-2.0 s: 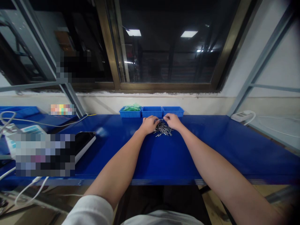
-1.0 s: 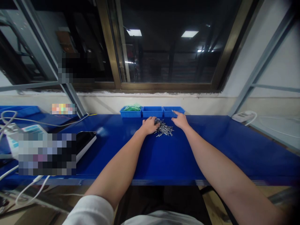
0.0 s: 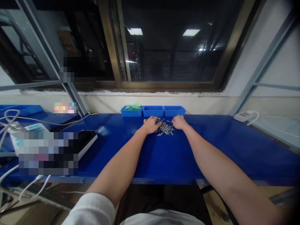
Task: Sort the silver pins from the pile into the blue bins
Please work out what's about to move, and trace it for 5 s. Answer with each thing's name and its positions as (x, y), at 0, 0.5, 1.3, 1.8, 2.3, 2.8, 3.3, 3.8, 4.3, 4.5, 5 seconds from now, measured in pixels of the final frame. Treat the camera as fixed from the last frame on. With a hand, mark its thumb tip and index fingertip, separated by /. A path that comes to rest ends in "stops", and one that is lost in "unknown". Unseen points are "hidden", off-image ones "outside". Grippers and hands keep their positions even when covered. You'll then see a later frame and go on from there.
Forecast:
silver pin: hidden (162, 118) (172, 112) hidden hidden hidden hidden hidden hidden hidden hidden
left hand: (161, 123)/(159, 119) (159, 119)/(160, 121) (161, 118)/(158, 112) (161, 121)/(158, 116) (160, 123)/(160, 121) (160, 123)/(160, 120) (160, 120)/(160, 121) (160, 120)/(160, 121) (156, 118)/(156, 117) (153, 118)/(154, 117) (158, 122)/(156, 120)
right hand: (172, 122)/(172, 123) (163, 120)/(162, 119) (172, 114)/(171, 113) (175, 117)/(178, 110) (167, 123)/(165, 120) (167, 122)/(167, 123) (162, 120)/(162, 120) (164, 119)/(163, 120) (165, 114)/(166, 119) (168, 111)/(163, 105) (166, 118)/(164, 117)

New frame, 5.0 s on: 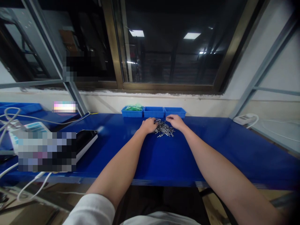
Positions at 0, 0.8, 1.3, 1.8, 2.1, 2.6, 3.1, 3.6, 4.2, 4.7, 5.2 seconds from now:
silver pin: hidden hidden hidden hidden hidden hidden hidden hidden hidden (163, 121) (173, 114)
left hand: (158, 123)/(156, 121) (160, 125)/(161, 126) (159, 125)/(160, 125) (159, 122)/(159, 119) (160, 121)/(160, 120) (161, 120)/(161, 120) (158, 120)/(158, 115) (159, 124)/(158, 120) (160, 123)/(159, 118) (161, 122)/(161, 122) (161, 123)/(158, 120)
right hand: (166, 119)/(165, 119) (164, 124)/(162, 123) (164, 125)/(163, 124) (164, 119)/(164, 122) (164, 117)/(165, 123) (164, 117)/(165, 120) (177, 111)/(179, 107) (169, 122)/(169, 120) (167, 121)/(166, 122) (165, 119)/(165, 121) (174, 111)/(174, 114)

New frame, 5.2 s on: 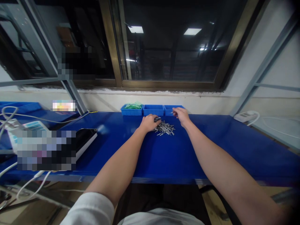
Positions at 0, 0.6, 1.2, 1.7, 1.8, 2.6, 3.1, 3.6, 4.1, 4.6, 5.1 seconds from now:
silver pin: hidden hidden hidden hidden (165, 121) (163, 119) (166, 119) (174, 110) hidden hidden hidden
right hand: (173, 108)/(173, 112) (169, 117)/(170, 115) (163, 125)/(165, 125) (164, 124)/(166, 123) (165, 123)/(166, 122) (165, 118)/(165, 117) (168, 115)/(168, 117) (177, 106)/(174, 110) (165, 119)/(166, 117) (163, 124)/(162, 122) (163, 125)/(162, 123)

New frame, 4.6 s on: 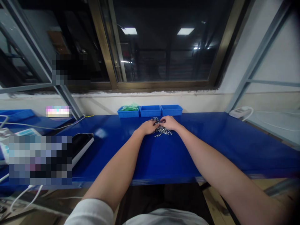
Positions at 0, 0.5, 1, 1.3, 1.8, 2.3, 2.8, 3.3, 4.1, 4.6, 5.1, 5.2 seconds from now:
left hand: (159, 124)/(157, 122) (159, 124)/(158, 122) (160, 125)/(159, 126) (159, 119)/(156, 124) (159, 120)/(160, 120) (156, 119)/(158, 119) (155, 120)/(156, 119) (157, 123)/(157, 120) (158, 125)/(160, 127) (156, 120)/(159, 118) (157, 120)/(159, 122) (159, 121)/(160, 122)
right hand: (160, 124)/(160, 122) (160, 125)/(159, 123) (161, 124)/(160, 125) (162, 119)/(163, 122) (162, 114)/(161, 117) (160, 115)/(161, 119) (173, 105)/(170, 107) (165, 119)/(164, 118) (163, 124)/(163, 124) (162, 118)/(163, 122) (160, 116)/(161, 118) (161, 114)/(162, 118)

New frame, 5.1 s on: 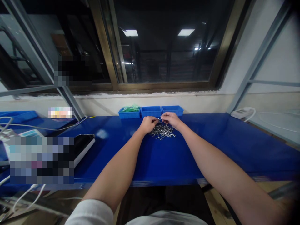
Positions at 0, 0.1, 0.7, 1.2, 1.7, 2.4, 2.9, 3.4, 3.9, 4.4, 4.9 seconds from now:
right hand: (161, 117)/(162, 119) (162, 115)/(163, 119) (179, 105)/(173, 106) (166, 123)/(165, 123) (166, 122)/(165, 121) (178, 118)/(177, 117) (181, 120)/(181, 111) (181, 121)/(182, 112) (177, 121)/(176, 118) (179, 121)/(176, 117) (178, 121)/(175, 114)

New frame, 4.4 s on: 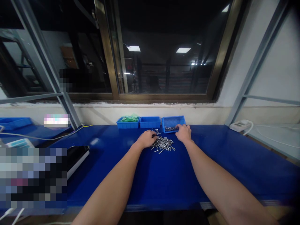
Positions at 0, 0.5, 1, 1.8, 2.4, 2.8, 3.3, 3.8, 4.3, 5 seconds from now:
left hand: (157, 137)/(157, 136) (157, 137)/(157, 136) (157, 137)/(157, 136) (157, 137)/(157, 136) (158, 137)/(158, 136) (158, 138)/(159, 137) (160, 133)/(162, 128) (158, 130)/(159, 130) (156, 127)/(154, 125) (160, 138)/(158, 134)
right hand: (178, 132)/(176, 128) (178, 132)/(175, 125) (178, 132)/(177, 129) (173, 128)/(173, 125) (166, 129)/(167, 123) (159, 139)/(160, 138) (160, 129)/(161, 129) (161, 128)/(162, 129) (166, 122)/(166, 130) (160, 137)/(161, 135)

